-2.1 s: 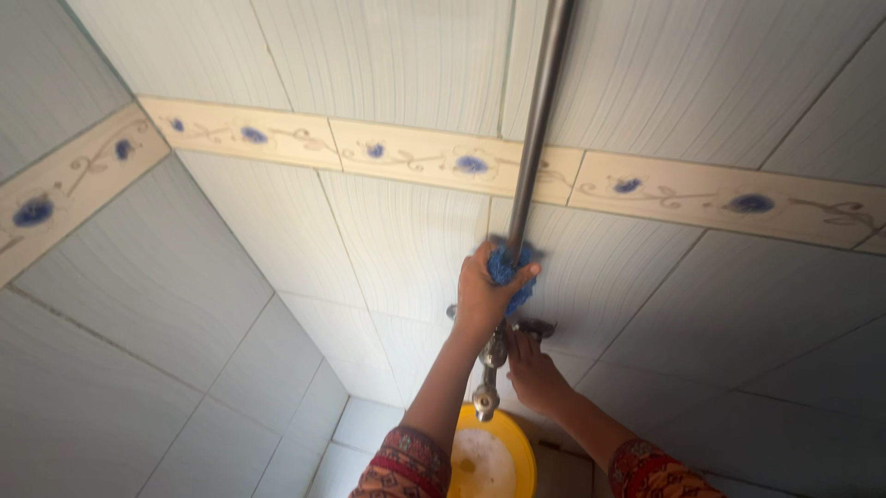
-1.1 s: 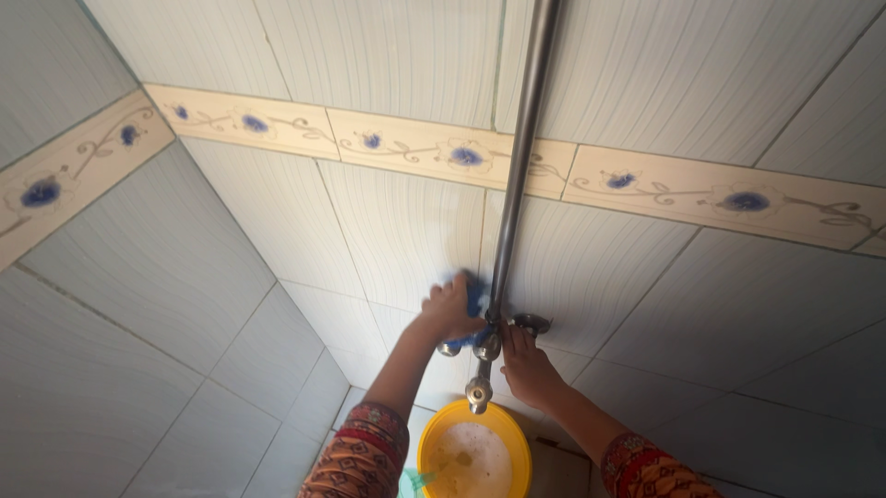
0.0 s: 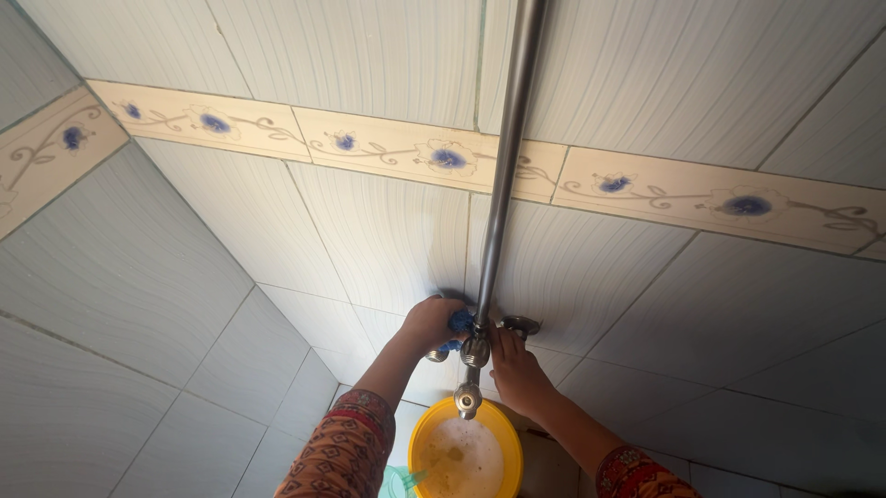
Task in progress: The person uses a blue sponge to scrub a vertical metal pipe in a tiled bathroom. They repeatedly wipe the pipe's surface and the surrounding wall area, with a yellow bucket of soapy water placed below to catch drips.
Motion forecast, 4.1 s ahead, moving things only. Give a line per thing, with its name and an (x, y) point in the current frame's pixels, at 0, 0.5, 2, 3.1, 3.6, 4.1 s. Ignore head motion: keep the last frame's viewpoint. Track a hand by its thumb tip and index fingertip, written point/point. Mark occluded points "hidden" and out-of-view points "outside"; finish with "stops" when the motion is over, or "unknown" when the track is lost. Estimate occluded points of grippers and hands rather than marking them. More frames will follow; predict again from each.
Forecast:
blue scrubbing sponge: (458, 325) (461, 330) (435, 326) (512, 323) (510, 333) (508, 341)
left hand: (461, 340)/(466, 313) (461, 343)/(468, 318) (452, 332)/(436, 302) (486, 355)/(481, 345) stops
right hand: (492, 375)/(492, 327) (492, 376)/(491, 328) (506, 370)/(506, 337) (513, 343)/(516, 314) (501, 332)/(492, 320) (488, 335)/(480, 326)

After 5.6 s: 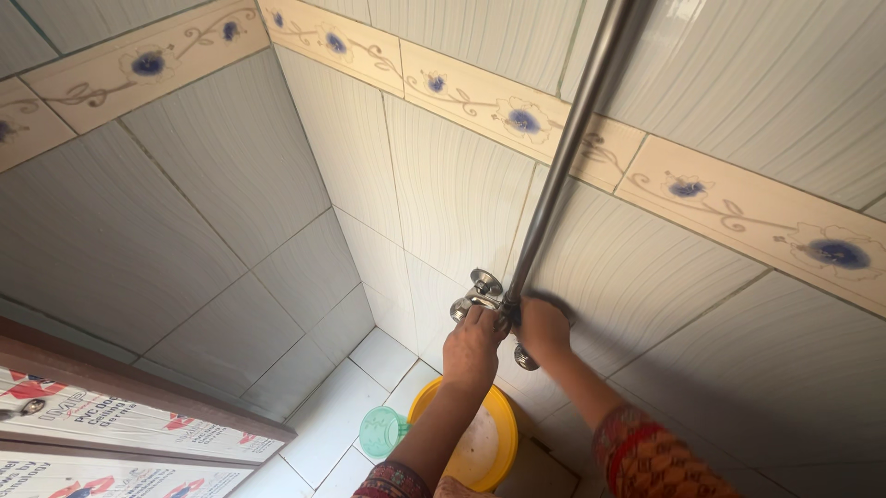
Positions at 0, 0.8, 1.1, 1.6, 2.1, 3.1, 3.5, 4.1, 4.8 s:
right hand: (511, 322)/(516, 311) (511, 327)/(511, 315) (511, 324)/(518, 314) (509, 325)/(516, 315) (516, 329)/(519, 313) (512, 314)/(503, 306) (517, 316)/(508, 307) (519, 311)/(513, 309) (515, 316)/(501, 297)

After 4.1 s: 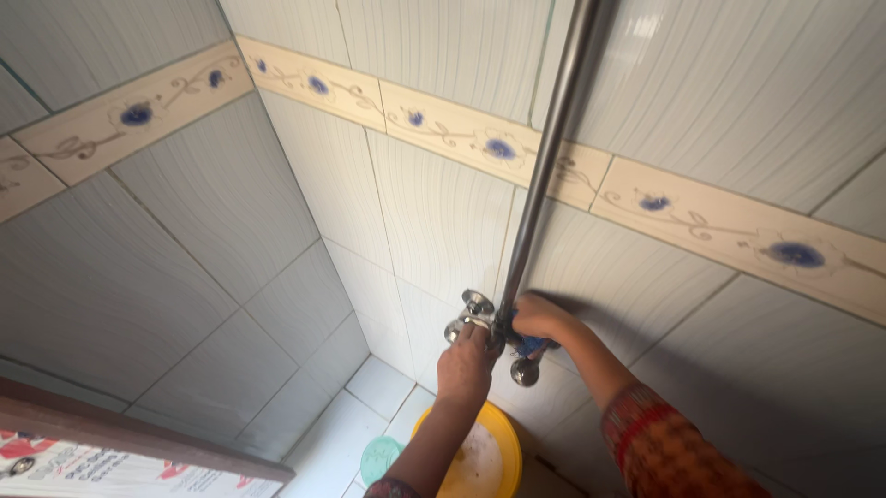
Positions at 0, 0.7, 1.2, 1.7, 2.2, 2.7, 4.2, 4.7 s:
blue scrubbing sponge: (529, 339) (514, 334) (524, 335) (534, 337) (545, 338) (518, 341) (509, 344) (505, 347)
right hand: (512, 326)/(506, 325) (509, 331)/(494, 313) (514, 341)/(514, 329) (506, 338)/(509, 330) (525, 357)/(523, 329) (515, 348)/(520, 333) (506, 339)/(519, 331) (508, 339)/(512, 325)

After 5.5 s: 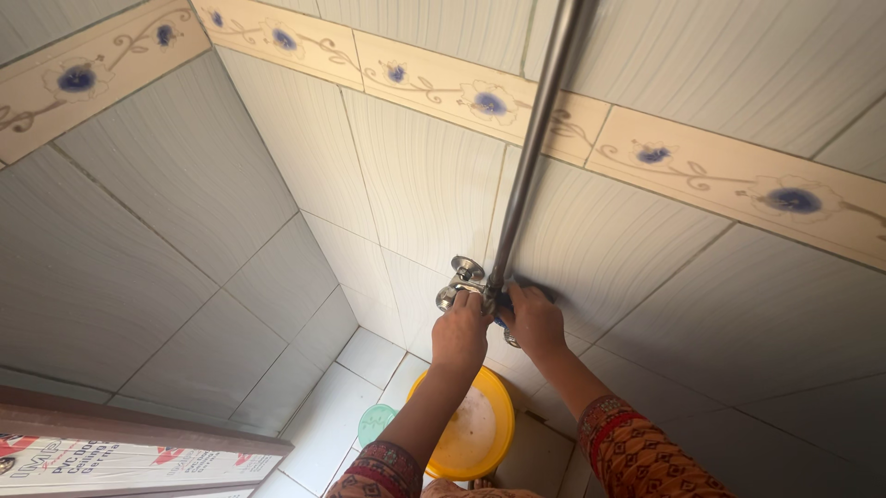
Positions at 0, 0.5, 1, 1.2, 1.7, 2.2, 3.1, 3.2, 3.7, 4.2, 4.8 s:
blue scrubbing sponge: (501, 308) (506, 311) (497, 293) (497, 292) (510, 223) (525, 167) (511, 244) (503, 289) (520, 200) (498, 289) (501, 299)
right hand: (498, 311)/(508, 291) (509, 311)/(510, 292) (493, 291)/(495, 266) (493, 288)/(494, 267) (507, 225)/(509, 205) (522, 163)/(527, 141) (507, 234)/(507, 212) (497, 272)/(497, 251) (518, 200)/(518, 174) (496, 289)/(495, 267) (496, 295)/(500, 273)

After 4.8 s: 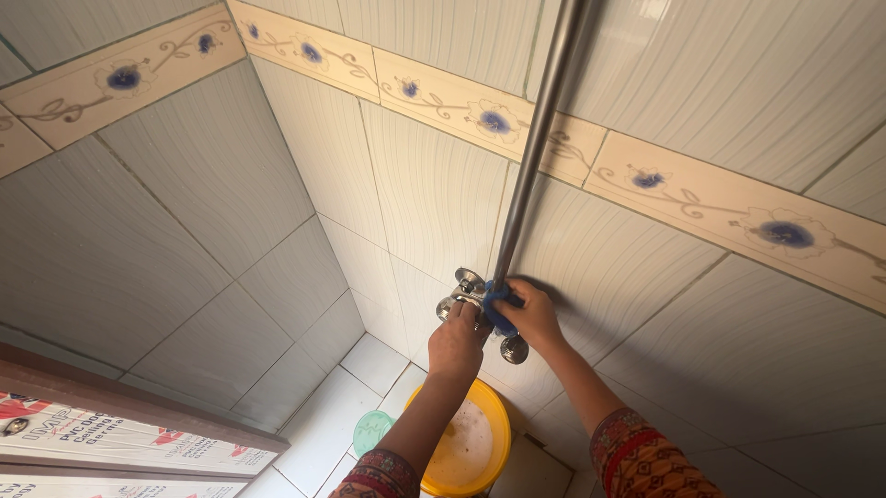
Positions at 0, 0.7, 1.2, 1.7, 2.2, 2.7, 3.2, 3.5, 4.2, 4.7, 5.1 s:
blue scrubbing sponge: (500, 307) (491, 299) (501, 304) (503, 301) (489, 301) (486, 332) (504, 322) (486, 356) (465, 341) (486, 309) (487, 325)
left hand: (488, 330)/(475, 316) (486, 329)/(474, 316) (488, 331)/(476, 317) (487, 331)/(475, 316) (490, 329)/(474, 318) (463, 350)/(462, 337) (456, 339)/(457, 332) (471, 336)/(485, 338) (467, 331)/(457, 322) (492, 328)/(488, 305) (497, 320)/(473, 307)
right hand: (495, 303)/(501, 282) (487, 296)/(495, 283) (499, 301)/(491, 283) (511, 291)/(505, 277) (486, 298)/(497, 284) (485, 334)/(499, 312) (505, 311)/(498, 303) (509, 334)/(485, 333) (477, 346)/(473, 320) (502, 345)/(506, 307) (508, 338)/(505, 303)

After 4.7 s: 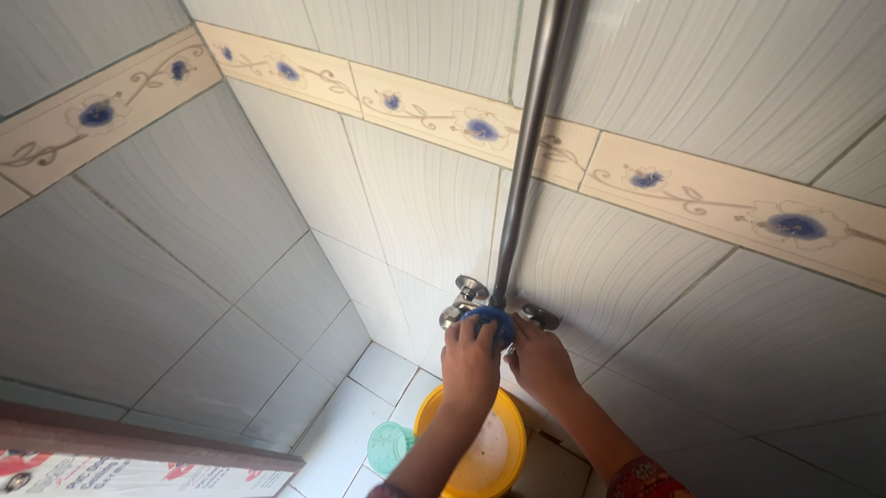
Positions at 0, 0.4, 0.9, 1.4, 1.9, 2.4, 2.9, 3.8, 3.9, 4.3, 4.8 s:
blue scrubbing sponge: (489, 325) (491, 340) (475, 344) (469, 284) (448, 299) (461, 290) (455, 303) (455, 307) (455, 307) (461, 291) (450, 323)
left hand: (496, 345)/(490, 321) (501, 335)/(476, 321) (465, 321)/(469, 326) (472, 297)/(457, 280) (458, 292)/(451, 297) (473, 304)/(450, 289) (465, 297)/(466, 306) (457, 297)/(470, 305) (463, 297)/(466, 305) (474, 305)/(452, 290) (448, 306)/(461, 316)
right hand: (508, 360)/(510, 320) (514, 351)/(509, 315) (518, 331)/(515, 326) (510, 330)/(512, 327) (508, 338)/(509, 333) (515, 346)/(510, 333) (513, 349)/(507, 334) (506, 342)/(505, 338) stops

